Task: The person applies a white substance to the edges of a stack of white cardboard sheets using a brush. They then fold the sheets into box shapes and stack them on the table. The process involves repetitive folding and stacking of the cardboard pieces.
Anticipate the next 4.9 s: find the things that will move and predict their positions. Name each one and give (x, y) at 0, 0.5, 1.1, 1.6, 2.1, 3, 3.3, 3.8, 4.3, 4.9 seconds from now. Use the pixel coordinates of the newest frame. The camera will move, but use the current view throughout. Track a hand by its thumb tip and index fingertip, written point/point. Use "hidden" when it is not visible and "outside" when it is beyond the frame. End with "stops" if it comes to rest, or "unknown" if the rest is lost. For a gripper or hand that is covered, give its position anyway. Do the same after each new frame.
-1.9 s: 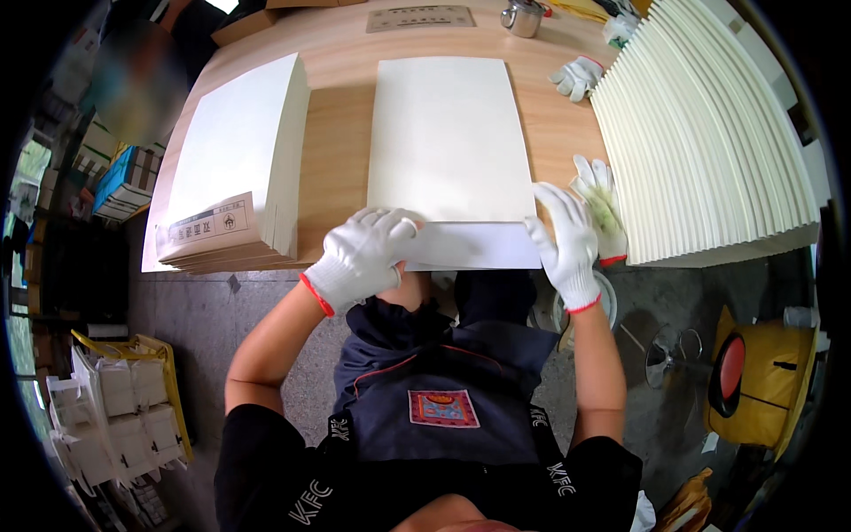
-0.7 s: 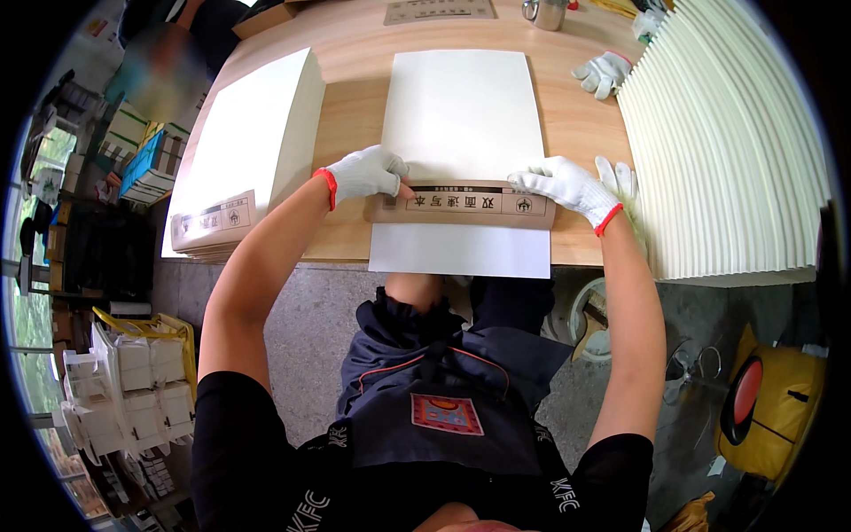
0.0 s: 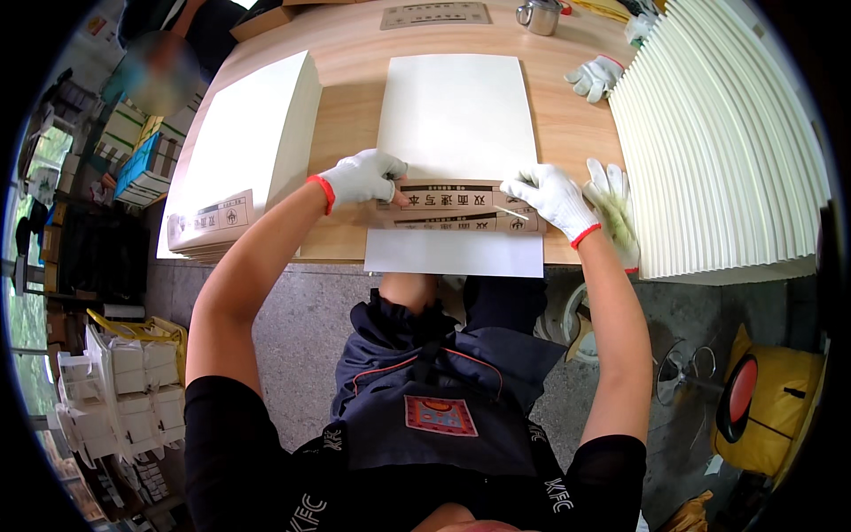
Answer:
white paper pad: (456, 130) (456, 130) (456, 130) (456, 130) (456, 130) (456, 125) (458, 116) (311, 95) (241, 146) (235, 138)
brown printed label strip: (456, 205) (461, 205) (455, 208) (466, 211) (456, 203) (455, 194) (466, 173) (306, 196) (241, 205) (207, 219)
stained loose white glove: (613, 210) (613, 210) (580, 196) (353, 218) (538, 210) (605, 207) stops
left hand: (404, 200)/(390, 191) (404, 203)/(447, 166) (412, 203)/(478, 202) (429, 212)/(489, 196) (416, 201)/(478, 203) (383, 183)/(394, 185) (385, 171)/(390, 171) (213, 204)/(213, 176) (190, 214)/(193, 207) (200, 172)/(175, 140)
right hand: (506, 187)/(512, 191) (506, 190)/(513, 193) (586, 214)/(591, 188) (383, 223)/(385, 220) (543, 233)/(522, 197) (529, 222)/(519, 195) (544, 118)/(529, 131) (430, 97)/(429, 83) (292, 135)/(320, 135) (286, 169)/(305, 148)

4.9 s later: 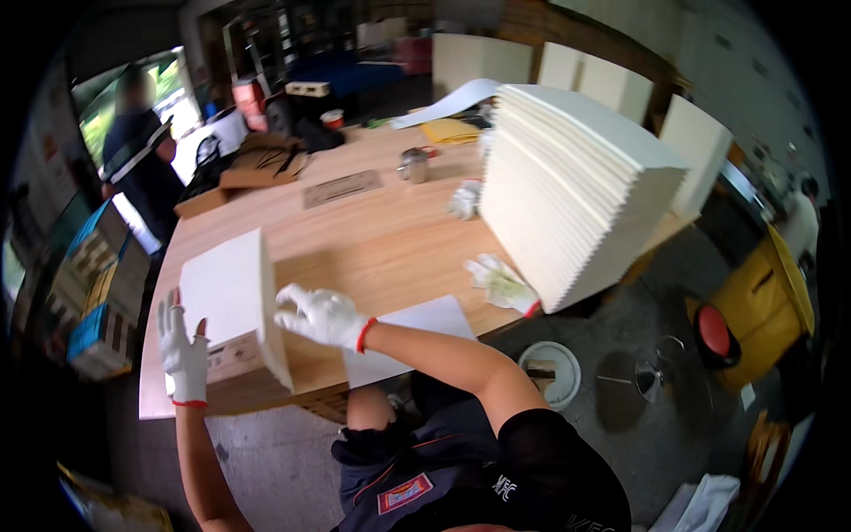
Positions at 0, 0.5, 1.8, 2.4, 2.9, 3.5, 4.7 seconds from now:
white paper pad: (592, 120) (592, 120) (583, 109) (393, 279) stops
left hand: (201, 324)/(182, 290) (601, 191)/(605, 153) (545, 108)/(557, 125) (341, 309)/(340, 299) (360, 373)/(336, 343) (365, 375)/(342, 349) (359, 373)/(341, 356)
right hand: (285, 315)/(292, 301) (439, 365)/(436, 353) (670, 217)/(666, 202) (459, 271)/(464, 281) (461, 326)/(473, 296) (461, 338)/(473, 300) (457, 337)/(472, 301)

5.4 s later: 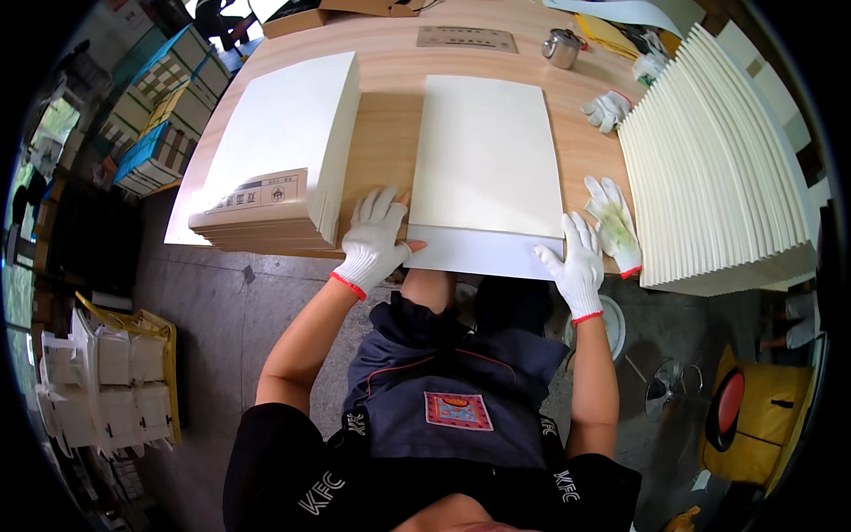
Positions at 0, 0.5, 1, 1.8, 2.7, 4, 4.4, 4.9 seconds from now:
brown printed label strip: (483, 251) (493, 253) (494, 251) (492, 212) (489, 213) (467, 214) (493, 212) (485, 212)
stained loose white glove: (613, 225) (613, 225) (613, 225) (613, 225) (613, 225) (486, 231) (606, 217) (619, 228)
left hand: (420, 244)/(407, 205) (431, 268)/(439, 221) (429, 255)/(436, 243) (440, 200)/(430, 194) (444, 208)/(495, 211) (485, 223)/(492, 209) (505, 230)/(503, 214) (415, 217)/(434, 215)
right hand: (540, 249)/(571, 217) (548, 242)/(573, 212) (525, 210)/(544, 221) (517, 206)/(549, 221) (517, 208)/(530, 205) (505, 235)/(508, 234) (607, 230)/(609, 194) (554, 238)/(537, 216)

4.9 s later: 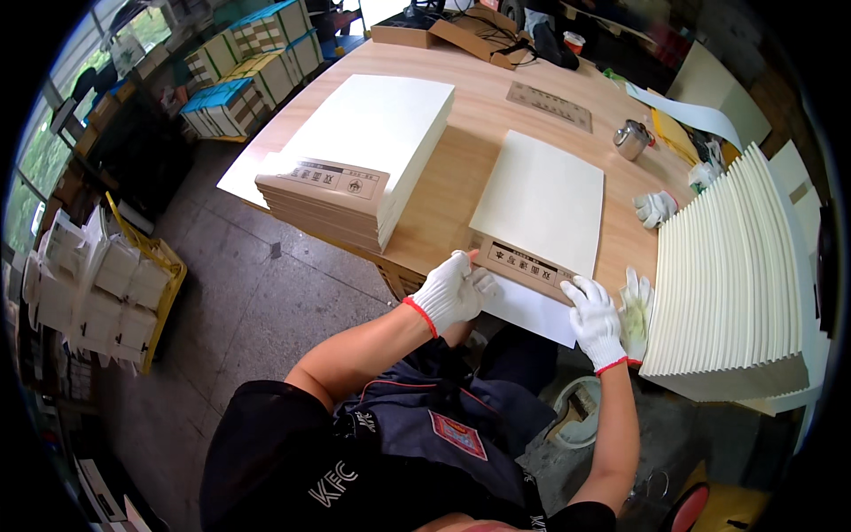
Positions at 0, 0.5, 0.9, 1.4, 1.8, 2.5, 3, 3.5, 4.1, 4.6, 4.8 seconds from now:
white paper pad: (543, 210) (553, 205) (530, 181) (360, 138) (363, 136) (397, 129) stops
white paper pad: hidden hidden hidden hidden hidden (812, 298) (814, 314) (814, 309) (809, 294) (786, 266) (688, 236)
brown printed label strip: (527, 267) (550, 253) (503, 247) (341, 184) (345, 181) (336, 173) stops
left hand: (462, 252)/(479, 257) (492, 227)/(495, 226) (443, 218)/(442, 177) (285, 158)/(285, 155) (291, 160)/(292, 155) (649, 237)/(694, 208) (787, 318)/(794, 307) (789, 298)/(803, 289) (796, 250)/(789, 269) (731, 180)/(730, 188) (593, 153)/(594, 157)
right hand: (577, 311)/(568, 287) (621, 242)/(603, 249) (599, 238)/(599, 226) (424, 145)/(442, 161) (422, 154)/(441, 167) (511, 288)/(514, 278) (628, 390)/(629, 368) (780, 363)/(792, 347) (779, 362)/(793, 339) (763, 386)/(742, 381) (729, 347)/(686, 319)

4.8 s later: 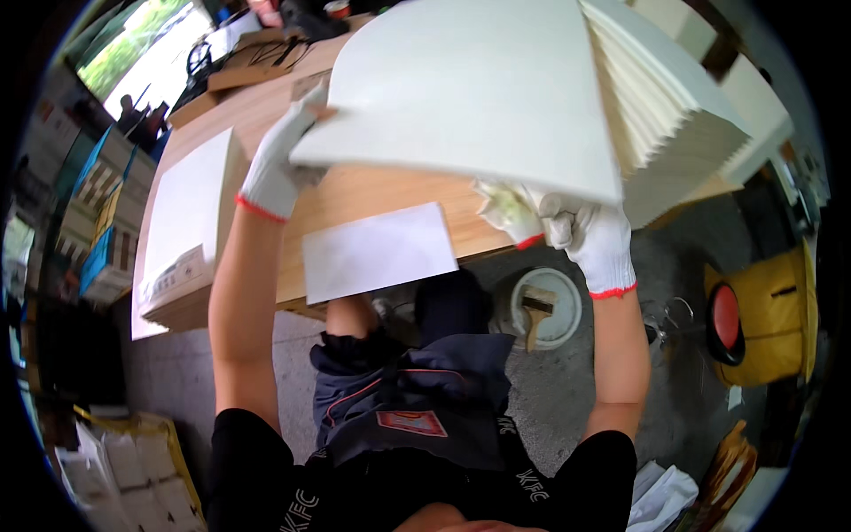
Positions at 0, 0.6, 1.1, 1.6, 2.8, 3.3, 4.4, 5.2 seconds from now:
white paper pad: (465, 93) (351, 179) stops
brown printed label strip: (379, 251) (379, 251) (379, 251) (379, 251) (383, 270) (380, 271) (386, 266) (394, 263)
left hand: (320, 105)/(329, 106) (311, 263)/(289, 240) (326, 293)/(303, 266) (324, 295)/(301, 275) (330, 286)/(331, 282) (359, 298)/(348, 278) (347, 264)/(351, 257) (398, 310)/(377, 292)
right hand: (608, 154)/(540, 163) (434, 211)/(456, 196) (432, 253)/(451, 213) (430, 255)/(450, 210) (443, 238)/(454, 205) (400, 263)/(399, 223) (400, 223)/(417, 223) (405, 230)/(412, 230)

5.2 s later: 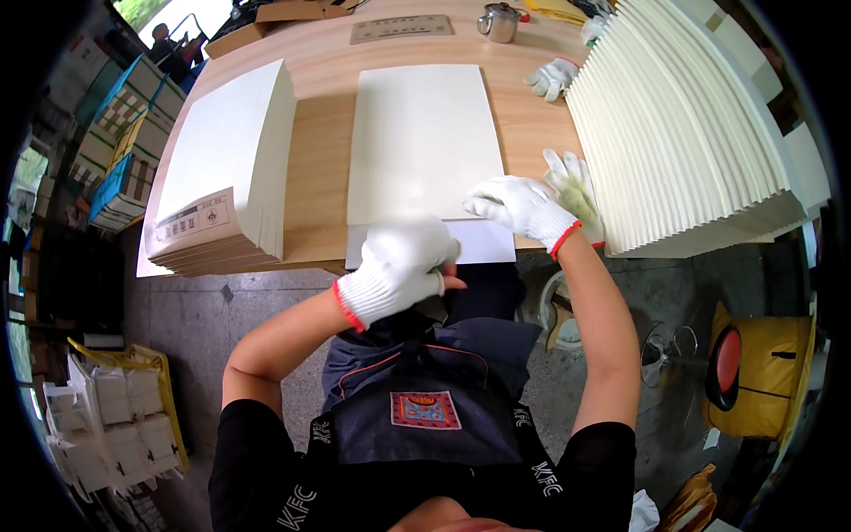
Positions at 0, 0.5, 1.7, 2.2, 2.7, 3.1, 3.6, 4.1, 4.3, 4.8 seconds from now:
brown printed label strip: (459, 242) (448, 232) (430, 204) (424, 204) (422, 207) (438, 208) (420, 206) (423, 202) (431, 202) (430, 180)
stained loose white glove: (574, 194) (574, 194) (574, 194) (574, 194) (470, 199) (335, 225) (451, 213) (573, 187) stops
left hand: (453, 293)/(435, 269) (431, 236)/(431, 232) (390, 207)/(370, 199) (389, 207)/(449, 207) (417, 217)/(475, 202) (427, 218)/(446, 190) (391, 194)/(445, 207) (408, 244)/(409, 222) (353, 219)/(367, 213) (358, 181)/(366, 183)
right hand: (472, 207)/(476, 206) (472, 204)/(481, 204) (473, 195)/(491, 196) (473, 192)/(485, 191) (505, 226)/(498, 210) (365, 225)/(365, 223) (467, 235)/(483, 222) (499, 219)/(481, 197) (509, 216)/(487, 199) (513, 126)/(506, 135)

